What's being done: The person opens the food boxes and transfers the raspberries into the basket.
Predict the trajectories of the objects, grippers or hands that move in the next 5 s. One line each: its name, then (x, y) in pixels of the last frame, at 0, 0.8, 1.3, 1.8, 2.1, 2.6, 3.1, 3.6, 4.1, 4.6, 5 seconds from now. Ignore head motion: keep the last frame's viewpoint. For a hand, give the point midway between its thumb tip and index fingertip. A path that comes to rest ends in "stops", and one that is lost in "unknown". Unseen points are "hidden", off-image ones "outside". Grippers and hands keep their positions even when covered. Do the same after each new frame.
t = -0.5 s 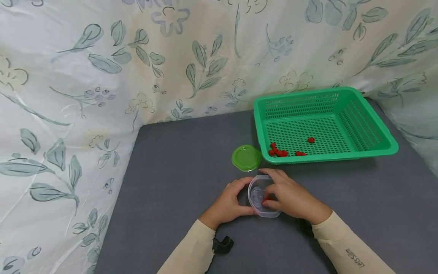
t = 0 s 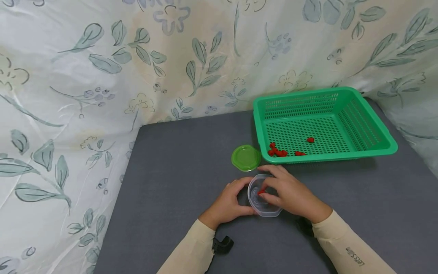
red raspberry: (261, 193) (267, 173) (277, 161) (285, 154) (286, 154) (269, 146) stops
red raspberry: (271, 202) (271, 202) (271, 202) (271, 202) (271, 202) (271, 202) (271, 202) (270, 199) (270, 197) (265, 190) (261, 185)
right hand: (264, 197) (268, 176) (279, 163) (287, 157) (288, 156) (284, 159) (267, 180) (266, 197) (270, 203) (265, 196) (262, 190)

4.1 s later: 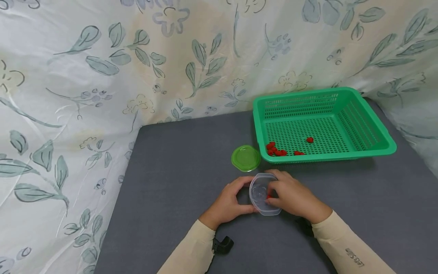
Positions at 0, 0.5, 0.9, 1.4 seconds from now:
red raspberry: (270, 197) (265, 190) (261, 185) (278, 163)
right hand: (270, 203) (265, 196) (261, 190) (278, 165)

